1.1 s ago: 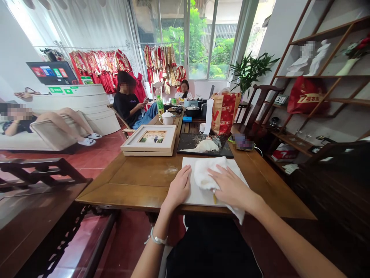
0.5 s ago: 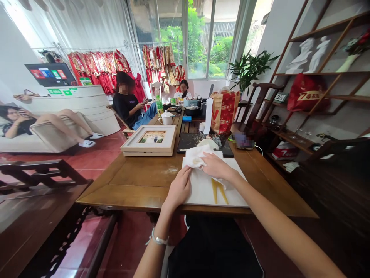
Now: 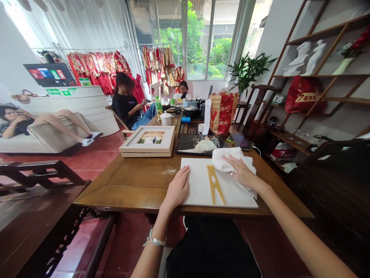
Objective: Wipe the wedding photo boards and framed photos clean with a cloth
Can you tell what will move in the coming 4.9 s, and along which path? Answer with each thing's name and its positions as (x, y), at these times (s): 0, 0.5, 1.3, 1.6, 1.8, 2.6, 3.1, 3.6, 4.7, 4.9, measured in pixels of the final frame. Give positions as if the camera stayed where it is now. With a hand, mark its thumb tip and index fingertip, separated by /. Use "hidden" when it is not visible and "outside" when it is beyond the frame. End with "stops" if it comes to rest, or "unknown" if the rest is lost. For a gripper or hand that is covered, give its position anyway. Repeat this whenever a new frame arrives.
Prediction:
white cleaning cloth: (231, 162) (238, 200) (231, 187) (239, 181) (233, 164) (238, 175) (220, 172) (235, 178) (220, 174) (214, 164)
right hand: (231, 173)/(221, 159) (250, 220)/(228, 196) (240, 207)/(217, 183) (241, 194)/(230, 176) (228, 173)/(224, 159) (238, 186)/(228, 169) (227, 191)/(206, 172) (240, 192)/(226, 171) (224, 189)/(207, 169) (208, 180)/(197, 163)

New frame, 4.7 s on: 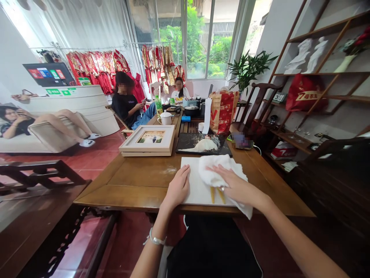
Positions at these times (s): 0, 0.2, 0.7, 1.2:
white cleaning cloth: (220, 173) (214, 164) (214, 194) (196, 158)
right hand: (224, 188)/(206, 168) (208, 179)/(196, 162) (232, 221)/(201, 198) (189, 161)/(187, 160)

